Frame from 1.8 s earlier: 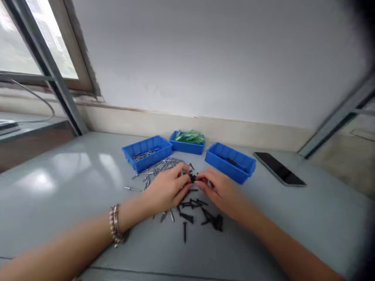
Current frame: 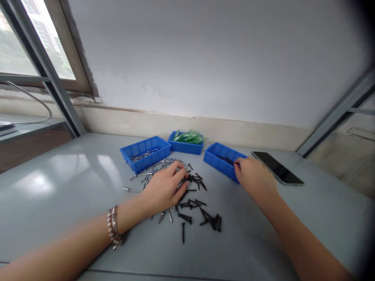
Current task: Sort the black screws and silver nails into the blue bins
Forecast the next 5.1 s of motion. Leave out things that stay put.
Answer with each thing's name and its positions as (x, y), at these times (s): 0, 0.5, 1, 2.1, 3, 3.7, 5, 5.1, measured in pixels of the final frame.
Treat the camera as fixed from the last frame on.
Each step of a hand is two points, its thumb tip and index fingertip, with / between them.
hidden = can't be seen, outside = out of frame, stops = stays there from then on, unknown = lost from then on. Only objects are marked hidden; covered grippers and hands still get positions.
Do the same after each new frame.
left hand: (187, 183)/(187, 179) (189, 193)/(191, 185) (185, 191)/(187, 190) (185, 191)/(189, 186) (181, 184)/(188, 184) (181, 184)/(185, 184) (187, 183)/(192, 182) (187, 185)/(192, 183)
right hand: (237, 164)/(237, 169) (205, 183)/(201, 178) (197, 197)/(196, 197) (197, 196)/(195, 198) (194, 197)/(194, 199) (195, 196)/(190, 189) (196, 187)/(192, 185) (196, 186)/(193, 187)

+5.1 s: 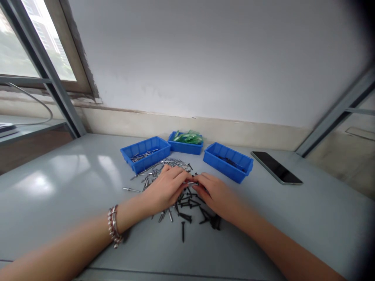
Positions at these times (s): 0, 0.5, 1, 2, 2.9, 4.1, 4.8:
left hand: (187, 184)/(192, 182) (189, 186)/(192, 180) (189, 186)/(191, 181) (186, 184)/(189, 181) (185, 177)/(186, 176) (185, 177)/(186, 180) (187, 182)/(189, 181)
right hand: (195, 185)/(193, 187) (197, 181)/(196, 187) (197, 180)/(196, 187) (196, 182)/(196, 188) (200, 179)/(198, 185) (195, 182)/(193, 179) (194, 182)/(193, 186)

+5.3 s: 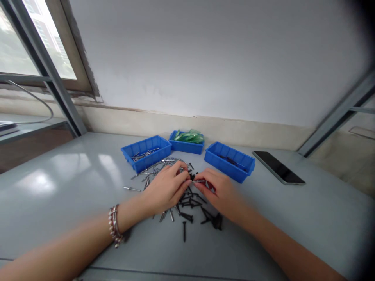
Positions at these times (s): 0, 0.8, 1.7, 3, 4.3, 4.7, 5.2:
left hand: (190, 183)/(189, 184) (188, 183)/(188, 184) (190, 184)/(192, 183) (151, 147)/(148, 145) (191, 195)/(190, 194) stops
right hand: (197, 183)/(194, 184) (197, 181)/(196, 185) (198, 184)/(195, 185) (197, 192)/(192, 189) (200, 190)/(199, 194) (200, 189)/(199, 192) (201, 187)/(200, 191)

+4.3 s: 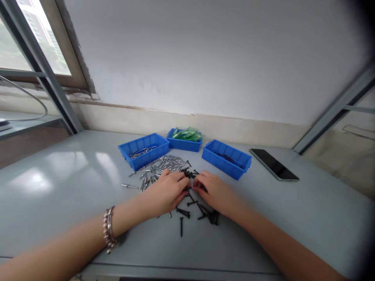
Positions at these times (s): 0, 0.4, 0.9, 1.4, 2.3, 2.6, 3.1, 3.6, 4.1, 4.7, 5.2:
black screw: hidden hidden hidden (192, 183) (189, 180) (190, 179) (192, 178) (192, 178) (229, 153) hidden hidden
left hand: (187, 191)/(187, 190) (187, 192)/(187, 190) (187, 191)/(188, 190) (189, 187)/(187, 184) (185, 181)/(185, 181) (187, 182)/(187, 178) (185, 179)/(186, 178) (183, 179)/(186, 178) (187, 181)/(189, 178) (182, 182)/(187, 181) (183, 186)/(186, 186)
right hand: (196, 186)/(196, 190) (197, 185)/(196, 188) (198, 183)/(196, 187) (198, 181)/(195, 185) (193, 181)/(193, 185) (196, 178)/(192, 181) (192, 180)/(192, 178) (195, 179)/(192, 181) (226, 153)/(224, 153) (198, 185)/(197, 183) (194, 187)/(191, 185)

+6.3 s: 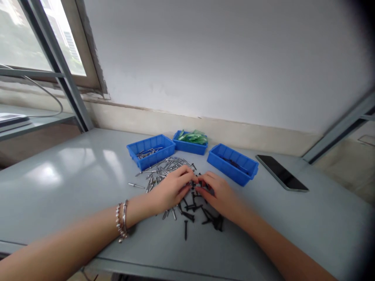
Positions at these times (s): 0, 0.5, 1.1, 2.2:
left hand: (189, 186)/(198, 184) (193, 193)/(208, 187) (193, 185)/(196, 182) (194, 185)/(195, 182)
right hand: (198, 186)/(196, 186) (197, 190)/(197, 194) (202, 180)/(201, 186) (200, 182)/(198, 184)

